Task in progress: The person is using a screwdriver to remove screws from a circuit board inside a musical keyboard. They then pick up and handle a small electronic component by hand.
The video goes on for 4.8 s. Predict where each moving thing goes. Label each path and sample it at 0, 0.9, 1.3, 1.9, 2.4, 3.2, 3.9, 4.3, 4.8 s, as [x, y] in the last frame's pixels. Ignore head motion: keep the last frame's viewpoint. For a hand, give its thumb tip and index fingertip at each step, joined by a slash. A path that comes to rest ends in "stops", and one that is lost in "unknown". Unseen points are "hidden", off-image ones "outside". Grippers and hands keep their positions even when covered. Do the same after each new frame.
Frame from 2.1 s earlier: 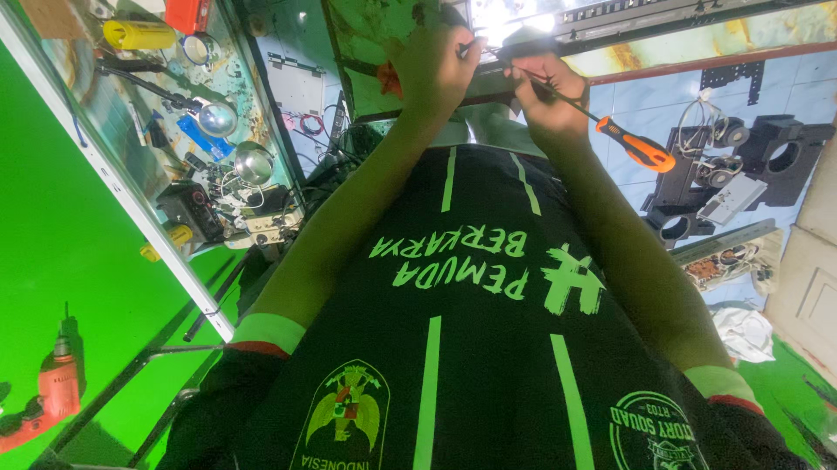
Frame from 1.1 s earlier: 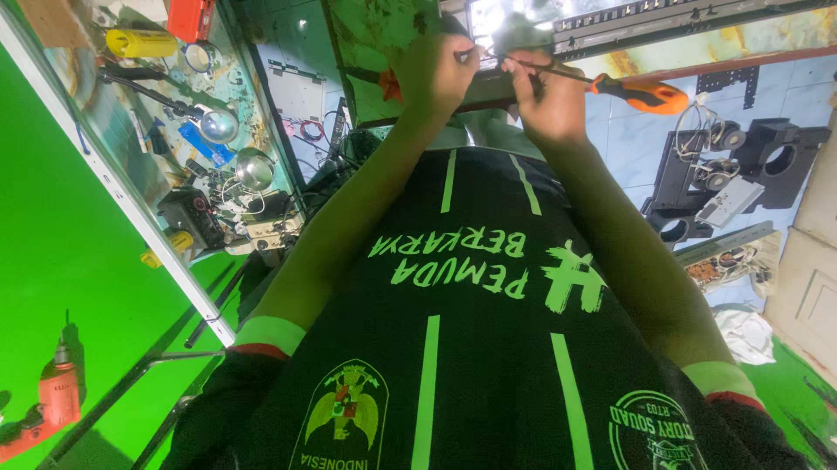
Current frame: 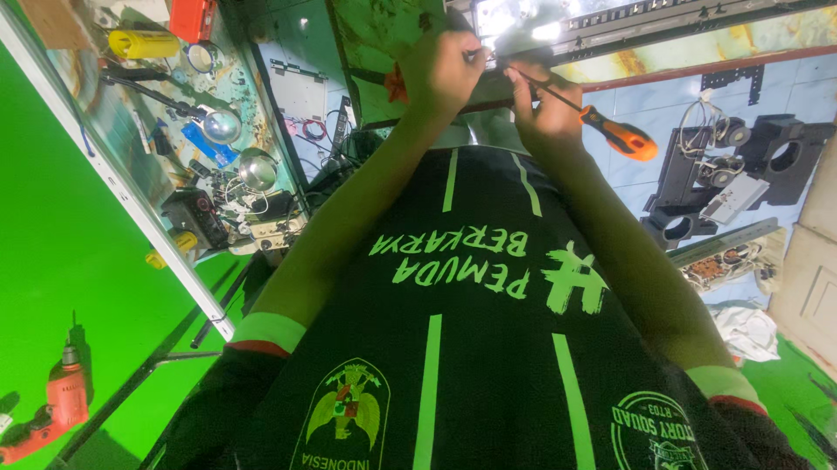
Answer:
orange and black screwdriver: [590, 115] [595, 48] [585, 72] [579, 43] [573, 69] [586, 57] [594, 57] [580, 66] [578, 42]
left hand: [487, 48]/[470, 40] [485, 52]/[477, 39] [483, 59]/[480, 43] [490, 57]/[484, 35] [491, 54]/[484, 46] [486, 63]/[483, 47] [496, 53]/[489, 46] [496, 60]/[489, 46] [485, 59]/[480, 50]
right hand: [513, 75]/[514, 69] [510, 58]/[509, 55] [510, 65]/[507, 57] [508, 58]/[519, 76] [509, 66]/[504, 57] [510, 57]/[511, 57] [512, 58]/[518, 67] [507, 59]/[511, 62] [502, 52]/[502, 48]

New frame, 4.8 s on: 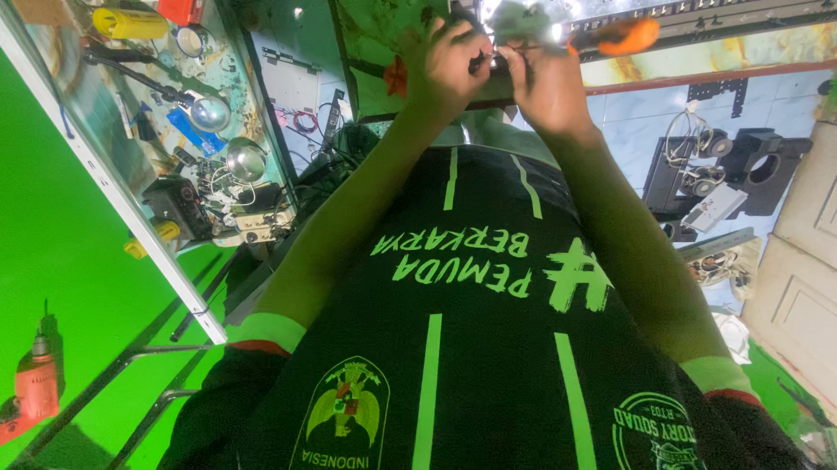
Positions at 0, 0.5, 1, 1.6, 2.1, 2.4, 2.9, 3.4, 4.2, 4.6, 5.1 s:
orange and black screwdriver: [579, 46] [526, 66] [515, 61] [544, 47] [543, 65] [538, 66] [526, 56] [527, 76] [533, 74] [537, 73] [531, 61]
left hand: [486, 58]/[481, 49] [490, 60]/[517, 38] [541, 88]/[562, 30] [538, 69]/[524, 45] [529, 84]/[537, 43] [522, 81]/[535, 51] [512, 69]/[519, 35] [508, 90]/[522, 80] [540, 83]/[540, 25] [549, 100]/[533, 2] [539, 84]/[539, 38]
right hand: [505, 51]/[504, 47] [499, 65]/[498, 75] [571, 41]/[555, 10] [537, 66]/[554, 44] [523, 80]/[527, 50] [518, 83]/[522, 53] [520, 81]/[518, 52] [527, 97]/[516, 64] [525, 86]/[519, 54] [523, 86]/[540, 51] [534, 67]/[530, 50]

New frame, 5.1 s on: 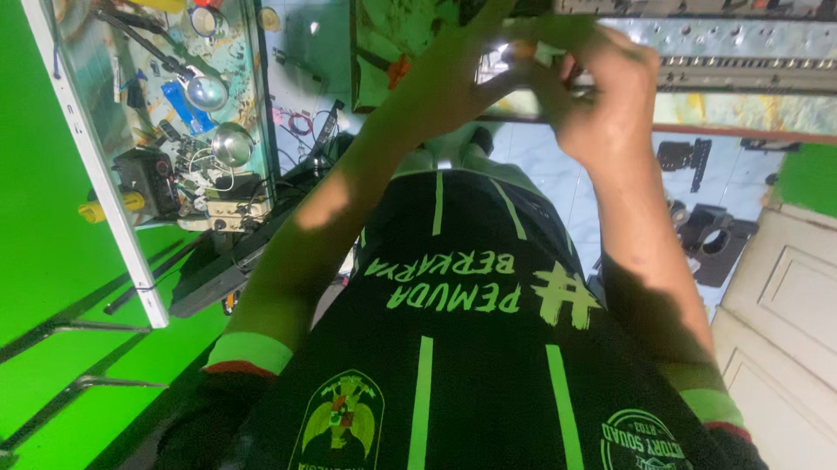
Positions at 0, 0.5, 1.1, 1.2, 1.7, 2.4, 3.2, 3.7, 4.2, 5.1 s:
orange and black screwdriver: [522, 51] [529, 52] [540, 46] [531, 50] [511, 61] [536, 76] [528, 53] [524, 53] [518, 57] [539, 60]
left hand: [527, 82]/[531, 36] [514, 71]/[521, 43] [513, 73]/[518, 34] [513, 64]/[525, 27] [513, 75]/[522, 42] [516, 87]/[529, 57] [517, 68]/[529, 40] [515, 69]/[526, 42] [514, 72]/[524, 24] [515, 77]/[525, 50]
right hand: [524, 51]/[523, 27] [536, 71]/[535, 50] [525, 46]/[529, 26] [536, 68]/[530, 26] [523, 82]/[521, 44] [523, 81]/[519, 49] [541, 78]/[532, 28] [554, 73]/[533, 33] [529, 73]/[528, 16] [527, 62]/[538, 31]

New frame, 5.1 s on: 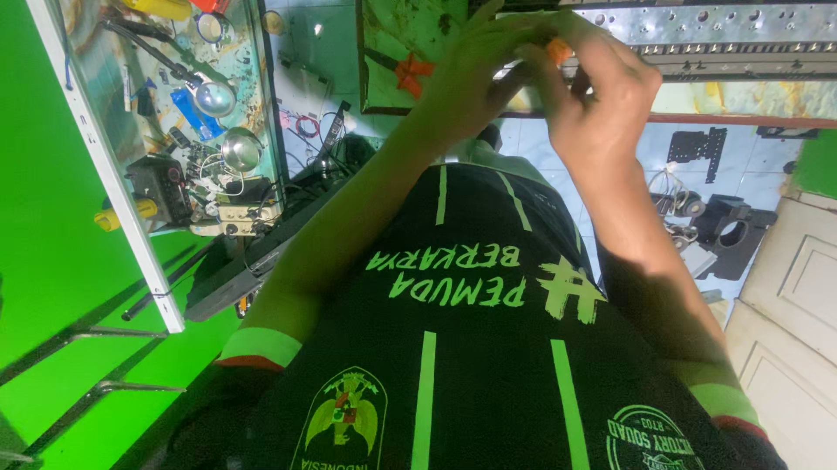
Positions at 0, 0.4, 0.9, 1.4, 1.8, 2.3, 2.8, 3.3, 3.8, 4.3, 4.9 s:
orange and black screwdriver: [556, 51] [538, 50] [552, 45] [538, 51] [559, 60] [538, 62] [536, 50] [534, 52] [543, 52] [544, 66] [533, 38]
left hand: [529, 69]/[540, 41] [528, 63]/[534, 31] [536, 69]/[541, 33] [526, 69]/[537, 34] [528, 82]/[540, 51] [519, 69]/[532, 24] [527, 72]/[539, 41] [526, 71]/[537, 20] [529, 72]/[538, 45] [526, 85]/[535, 53] [520, 69]/[531, 46]
right hand: [543, 53]/[556, 20] [545, 53]/[540, 32] [545, 55]/[559, 26] [540, 64]/[551, 36] [543, 57]/[557, 32] [537, 72]/[548, 33] [540, 56]/[546, 19] [529, 69]/[550, 49] [542, 67]/[550, 52] [540, 75]/[530, 54] [533, 57]/[534, 30]

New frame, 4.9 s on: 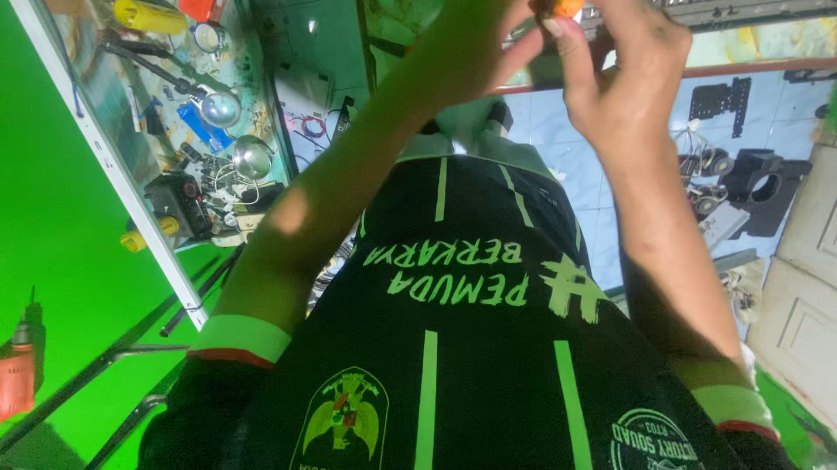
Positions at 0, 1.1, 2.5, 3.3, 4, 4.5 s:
orange and black screwdriver: [561, 7] [581, 3] [505, 61] [508, 56] [545, 43] [489, 15]
left hand: [544, 42]/[555, 16] [558, 39]/outside [498, 75]/[501, 37] [502, 81]/[504, 41] [531, 55]/[521, 45] [469, 35]/[438, 43]
right hand: [567, 26]/outside [575, 1]/outside [523, 85]/[525, 50] [531, 72]/[532, 32] [524, 92]/[517, 57] [499, 23]/[476, 10]

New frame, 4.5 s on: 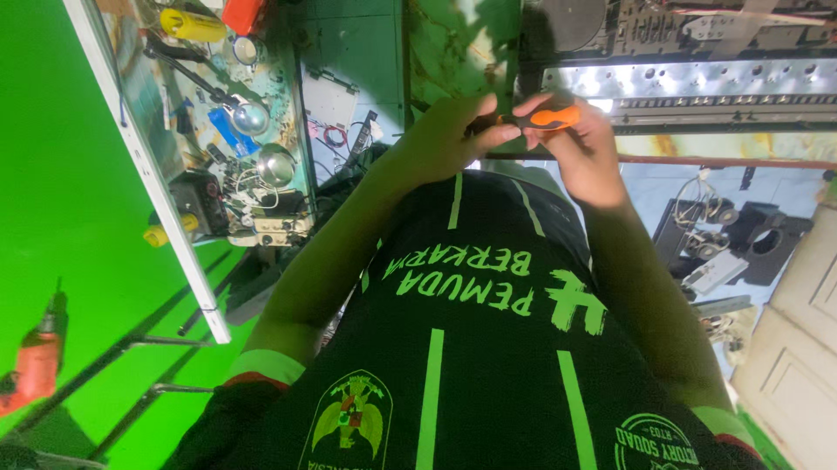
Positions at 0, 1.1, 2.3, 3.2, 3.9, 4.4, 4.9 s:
orange and black screwdriver: [534, 120] [560, 154] [576, 168] [575, 177] [578, 175] [591, 170] [592, 174]
small metal screw: hidden [445, 30] [461, 59] [466, 55] [464, 43] [469, 55] [468, 59]
left hand: [513, 136]/[483, 132] [439, 34]/[444, 29] [456, 41]/[456, 37] [447, 53]/[465, 43] [450, 47]/[468, 32] [456, 57]/[467, 45] [457, 63]/[468, 49]
right hand: [542, 129]/[522, 115] [504, 88]/[497, 79] [506, 102]/[501, 89] [498, 100]/[500, 83] [499, 93]/[499, 78] [494, 88]/[492, 74] [495, 99]/[498, 82]

